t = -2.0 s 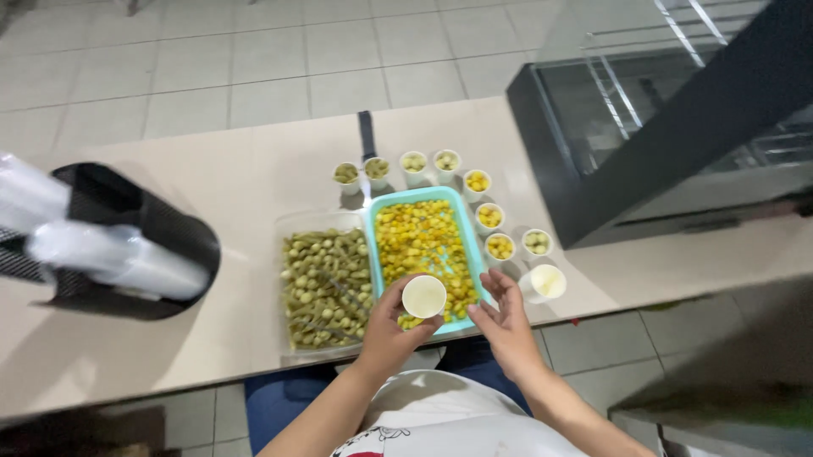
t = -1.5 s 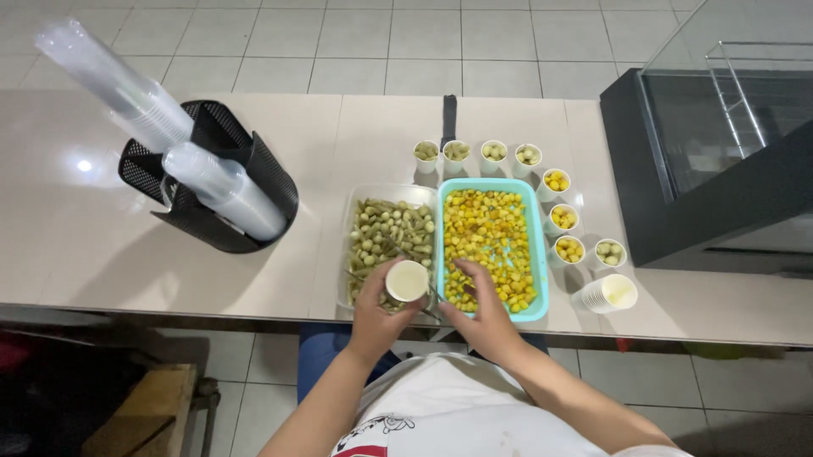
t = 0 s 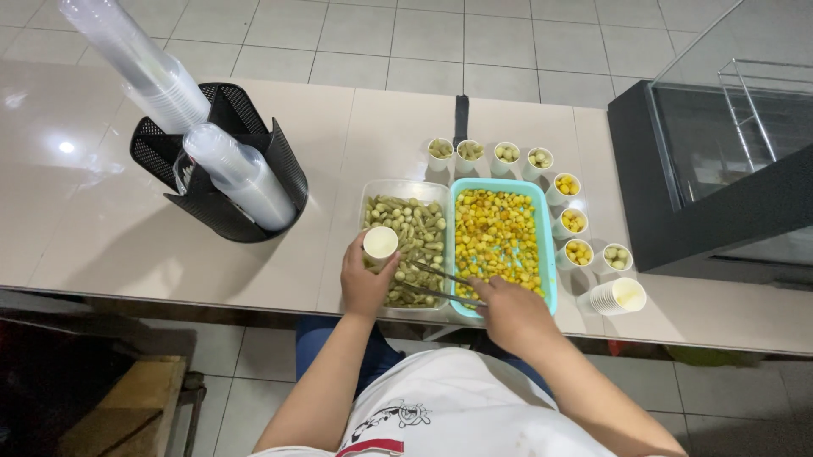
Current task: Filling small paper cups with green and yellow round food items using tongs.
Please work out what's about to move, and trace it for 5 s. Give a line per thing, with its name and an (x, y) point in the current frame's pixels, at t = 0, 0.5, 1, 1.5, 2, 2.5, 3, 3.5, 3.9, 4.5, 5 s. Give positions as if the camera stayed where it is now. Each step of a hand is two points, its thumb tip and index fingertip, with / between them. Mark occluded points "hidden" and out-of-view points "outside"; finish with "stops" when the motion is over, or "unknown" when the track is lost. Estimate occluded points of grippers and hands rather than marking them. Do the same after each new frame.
metal tongs: (441, 284) (417, 296) (416, 288) (424, 266) (450, 246) (423, 285) (435, 244) (446, 224) (420, 266) (446, 235) (429, 246)
right hand: (483, 309)/(472, 281) (444, 312)/(434, 302) (433, 306)/(423, 287) (446, 286)/(440, 265) (475, 270)/(472, 245) (459, 302)/(436, 283) (457, 272)/(451, 249) (467, 258)/(467, 232) (452, 289)/(439, 270) (455, 267)/(467, 244) (441, 271)/(452, 251)

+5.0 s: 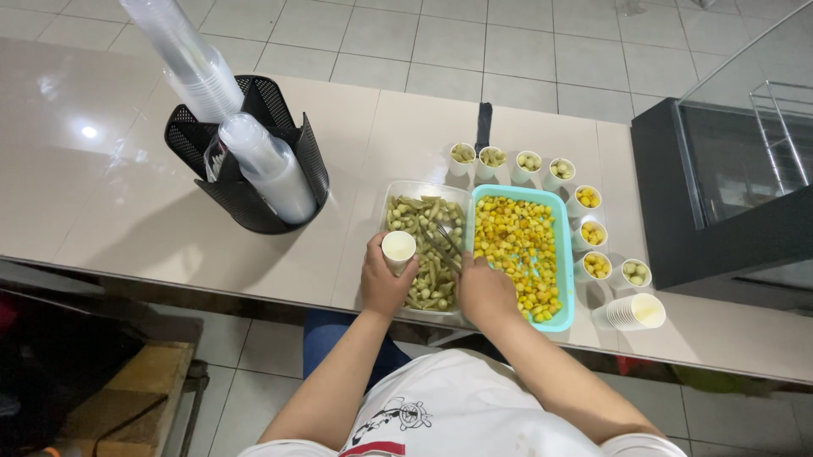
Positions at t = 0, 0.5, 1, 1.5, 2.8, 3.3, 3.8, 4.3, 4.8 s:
metal tongs: (450, 249) (447, 253) (445, 254) (457, 267) (448, 254) (466, 217) (456, 244) (463, 296) (433, 285)
right hand: (457, 275)/(469, 256) (458, 286)/(465, 260) (463, 284)/(466, 260) (480, 300)/(484, 272) (470, 284)/(468, 262) (486, 244)/(479, 225) (474, 266)/(466, 252) (498, 313)/(480, 295) (457, 305)/(442, 286)

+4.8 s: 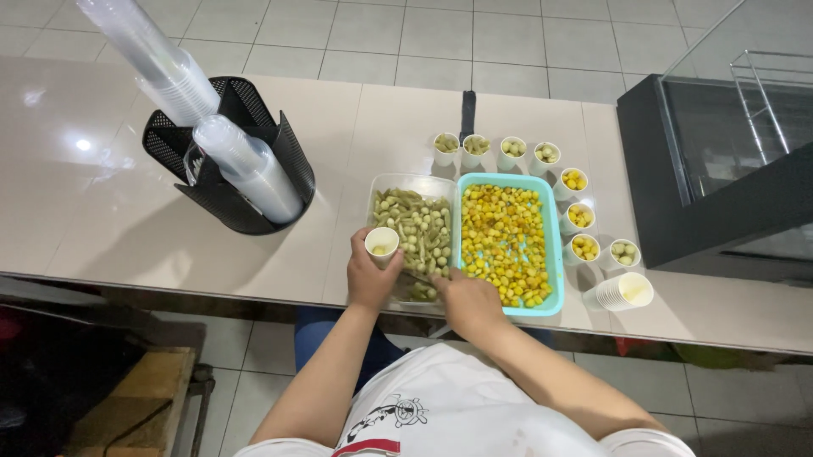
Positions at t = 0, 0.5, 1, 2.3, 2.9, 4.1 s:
metal tongs: (423, 279) (429, 249) (458, 216) (440, 262) (428, 292) (437, 233)
right hand: (448, 297)/(433, 280) (454, 276)/(446, 255) (477, 248)/(477, 226) (464, 296)/(461, 261) (452, 304)/(436, 290) (461, 258)/(450, 242)

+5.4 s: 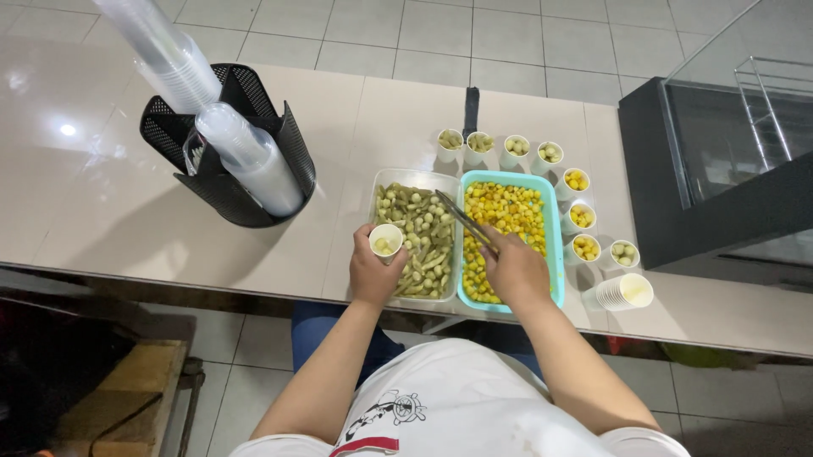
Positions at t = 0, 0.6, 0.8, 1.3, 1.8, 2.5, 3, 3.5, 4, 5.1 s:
metal tongs: (466, 222) (442, 245) (443, 247) (442, 252) (442, 274) (449, 240) (454, 225) (434, 238) (448, 245) (435, 247)
right hand: (484, 251)/(484, 227) (459, 271)/(457, 247) (464, 273)/(461, 250) (471, 287)/(472, 251) (467, 310)/(453, 276) (463, 264)/(464, 237) (472, 257)/(476, 228) (453, 266)/(450, 241) (473, 278)/(474, 247) (462, 269)/(448, 251)

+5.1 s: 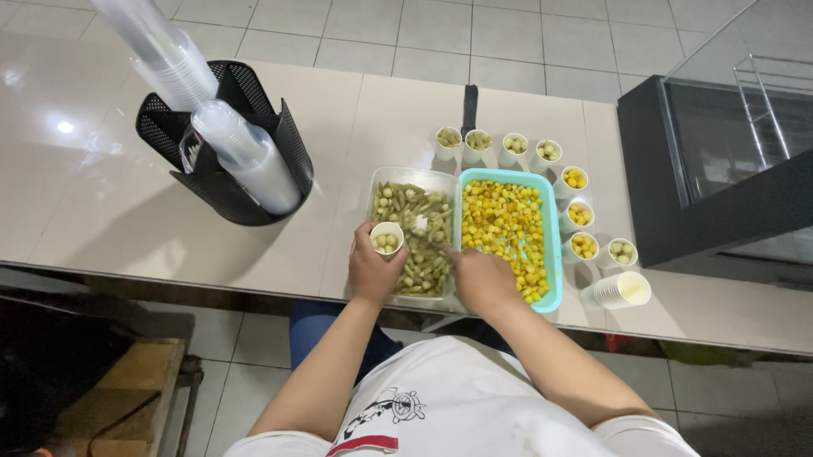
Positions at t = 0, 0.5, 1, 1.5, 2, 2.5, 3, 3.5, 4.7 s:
metal tongs: (433, 246) (447, 290) (429, 272) (448, 231) (439, 208) (433, 251) (449, 287) (428, 258) (441, 221)
right hand: (460, 269)/(446, 250) (487, 304)/(467, 288) (448, 289)/(436, 273) (469, 257)/(464, 236) (463, 237)/(456, 217) (455, 268)/(448, 258) (481, 300)/(463, 288) (449, 285)/(439, 260) (458, 248)/(461, 226)

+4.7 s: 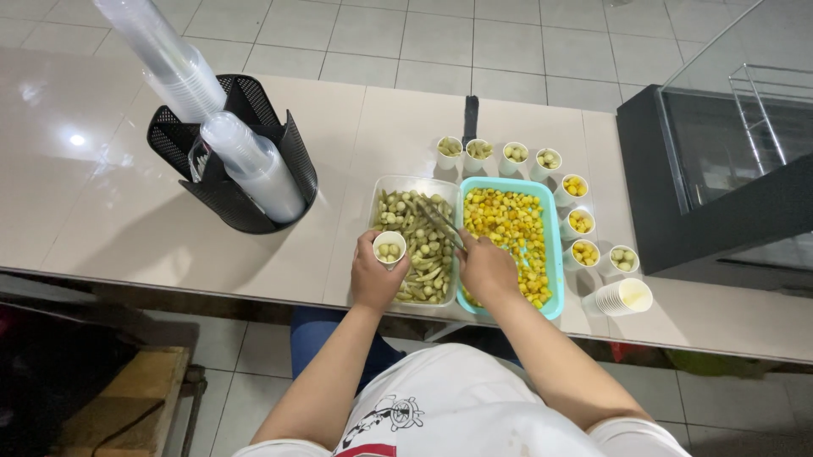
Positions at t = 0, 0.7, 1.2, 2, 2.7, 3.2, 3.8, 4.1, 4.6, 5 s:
metal tongs: (441, 226) (448, 237) (444, 256) (451, 296) (429, 265) (459, 205) (439, 261) (454, 219) (419, 218) (443, 245)
right hand: (458, 252)/(462, 231) (470, 271)/(471, 244) (468, 289)/(467, 257) (479, 315)/(469, 296) (449, 293)/(443, 269) (482, 239)/(476, 217) (462, 280)/(453, 265) (474, 239)/(467, 221) (452, 242)/(433, 226) (480, 266)/(465, 250)

